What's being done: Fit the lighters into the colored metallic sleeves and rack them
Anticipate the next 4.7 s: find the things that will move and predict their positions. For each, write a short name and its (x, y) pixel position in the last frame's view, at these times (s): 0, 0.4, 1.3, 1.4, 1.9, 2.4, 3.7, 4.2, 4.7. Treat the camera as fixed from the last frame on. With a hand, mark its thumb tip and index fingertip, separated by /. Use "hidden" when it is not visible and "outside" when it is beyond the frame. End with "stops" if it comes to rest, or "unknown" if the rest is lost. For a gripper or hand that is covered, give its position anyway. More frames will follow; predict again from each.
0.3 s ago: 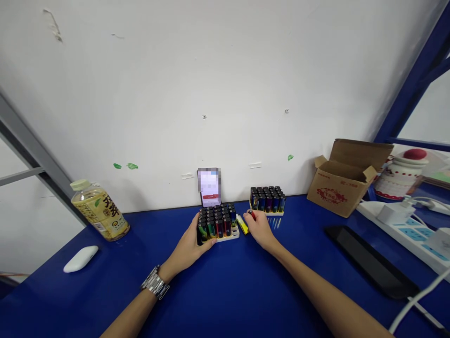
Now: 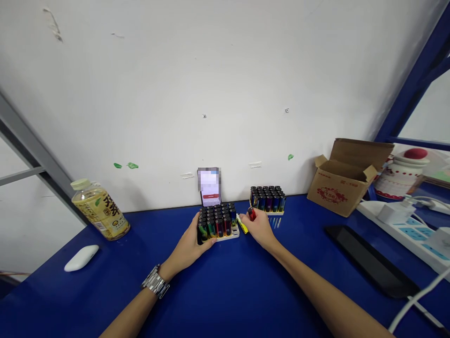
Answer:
red and gold lighter: (252, 214) (250, 213) (237, 219) (237, 219) (225, 253) (210, 266) hidden hidden hidden
silver and gold lighter: (242, 223) (242, 223) (242, 223) (242, 223) (242, 223) (242, 223) (242, 219) (251, 211) (256, 213)
right hand: (242, 213)/(252, 219) (244, 210)/(249, 211) (244, 215)/(239, 221) (245, 217)/(239, 221) (239, 234)/(235, 234) (212, 271)/(216, 268) (245, 223)/(245, 224) (248, 213)/(248, 214) (254, 205)/(256, 222)

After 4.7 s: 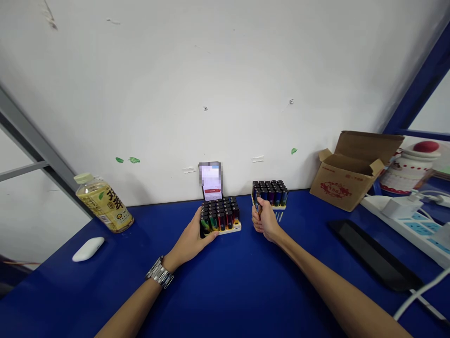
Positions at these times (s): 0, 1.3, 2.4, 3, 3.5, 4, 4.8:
white rack of green and red lighters: (221, 217) (221, 217) (220, 217) (220, 217) (243, 202) (257, 192) (257, 192)
white rack of blue and purple lighters: (270, 194) (270, 194) (270, 194) (271, 199) (268, 259) (258, 250) (234, 224)
silver and gold lighter: (258, 207) (246, 211) (238, 220) hidden hidden hidden hidden
left hand: (217, 229)/(208, 202) (217, 229)/(208, 202) (218, 229)/(208, 201) (217, 230)/(206, 202) (240, 214)/(229, 190) (245, 203)/(242, 200) (206, 222)/(202, 219)
right hand: (256, 199)/(257, 216) (246, 207)/(244, 212) (259, 200)/(266, 209) (270, 208)/(274, 193) (272, 282)/(271, 247) (262, 271)/(261, 238) (233, 236)/(238, 211)

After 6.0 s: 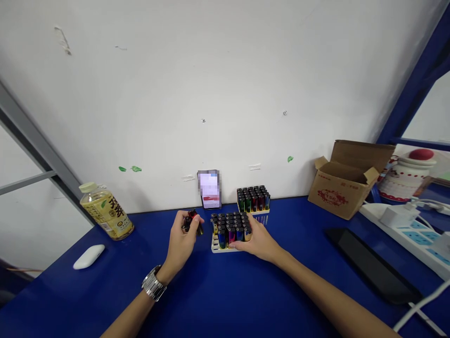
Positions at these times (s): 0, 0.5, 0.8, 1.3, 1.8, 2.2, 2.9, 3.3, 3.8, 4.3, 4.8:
bunch of gold, blue and red lighters: (192, 223) (203, 225) (196, 228) (192, 225) (189, 233) (195, 228) (192, 232) (192, 232) (198, 229) (197, 226) (202, 225)
silver and gold lighter: hidden hidden (215, 223) (198, 223) (209, 236) (209, 236) (209, 236) (209, 236) (209, 236) (210, 235) (212, 225)
silver and gold lighter: hidden hidden hidden hidden (177, 256) (180, 269) (180, 278) (174, 225) (178, 226) (182, 227) (185, 227)
left hand: (201, 216)/(197, 218) (214, 221)/(210, 220) (204, 213)/(205, 214) (202, 212)/(199, 214) (202, 220)/(192, 228) (196, 227)/(196, 225) (180, 286)/(178, 284) (174, 226)/(171, 231) (198, 225)/(201, 218) (211, 242)/(215, 223) (210, 227)/(212, 221)

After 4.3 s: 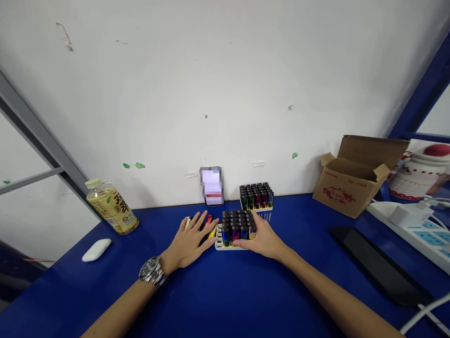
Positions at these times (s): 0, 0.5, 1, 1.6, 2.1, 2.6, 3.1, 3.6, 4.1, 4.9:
white rack of blue and purple lighters: (236, 231) (238, 229) (238, 228) (239, 228) (238, 229) (237, 229) (237, 230) (238, 230) (244, 229) (245, 229)
silver and gold lighter: (212, 232) (214, 222) stops
bunch of multicolored metallic lighters: hidden hidden hidden (221, 235) (211, 230) (210, 218) (207, 224) (212, 214) (198, 250) (196, 251)
left hand: (213, 238)/(217, 219) (212, 224)/(214, 218) (223, 232)/(221, 238) (228, 232)/(224, 231) (219, 226)/(217, 229) (217, 211)/(214, 214) (221, 213)/(217, 213) (224, 210)/(219, 208) (213, 234)/(204, 232) (189, 237)/(184, 238)
right hand: (234, 242)/(239, 216) (235, 240)/(239, 214) (236, 240)/(239, 214) (236, 240)/(239, 215) (236, 240)/(239, 215) (236, 241)/(239, 215) (236, 240)/(239, 215) (236, 240)/(239, 214) (244, 234)/(247, 217) (246, 236)/(247, 218)

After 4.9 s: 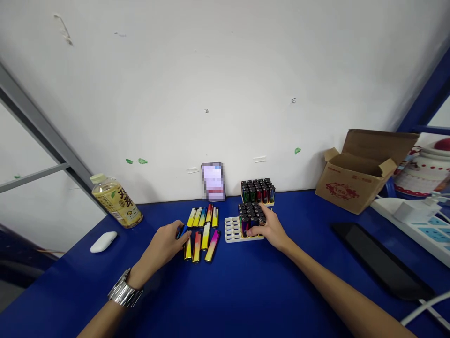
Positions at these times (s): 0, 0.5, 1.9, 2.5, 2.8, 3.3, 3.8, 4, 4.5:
bunch of green and blue metallic lighters: hidden hidden (229, 229) (208, 214) (205, 222) (203, 223) (204, 234) stops
red and gold lighter: hidden hidden hidden hidden hidden (225, 202) (187, 191) stops
blue and gold lighter: hidden hidden hidden hidden (238, 212) (231, 204) (224, 212) (221, 214) (218, 216)
left hand: (191, 230)/(185, 232) (197, 232)/(186, 220) (231, 223)/(230, 223) (212, 198)/(211, 205) (215, 206)/(213, 214) (211, 204)/(208, 219) (210, 215)/(204, 225) (209, 213)/(205, 225) (176, 217)/(179, 218)
right hand: (246, 230)/(248, 213) (247, 229)/(246, 211) (249, 238)/(242, 207) (251, 224)/(249, 198) (239, 218)/(235, 210) (230, 202)/(229, 201) (221, 206)/(221, 205) (218, 206)/(219, 205) (219, 212)/(223, 208)

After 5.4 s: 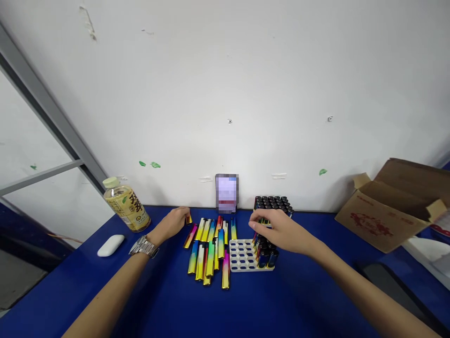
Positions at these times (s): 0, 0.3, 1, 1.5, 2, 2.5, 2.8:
red and gold lighter: (188, 217) (183, 218) (186, 230) (189, 240) stops
dark blue metallic lighters: hidden hidden hidden (262, 258) (267, 254) (247, 248) (258, 251)
left hand: (184, 214)/(192, 216) (185, 219)/(188, 217) (203, 234)/(200, 220) (268, 263)/(265, 264) (271, 260)/(268, 260) (256, 250)/(254, 245) (268, 250)/(265, 249)
right hand: (252, 223)/(251, 229) (262, 227)/(255, 222) (260, 258)/(265, 220) (272, 260)/(275, 259) (273, 258)/(274, 257) (278, 254)/(283, 255) (274, 251)/(274, 253)

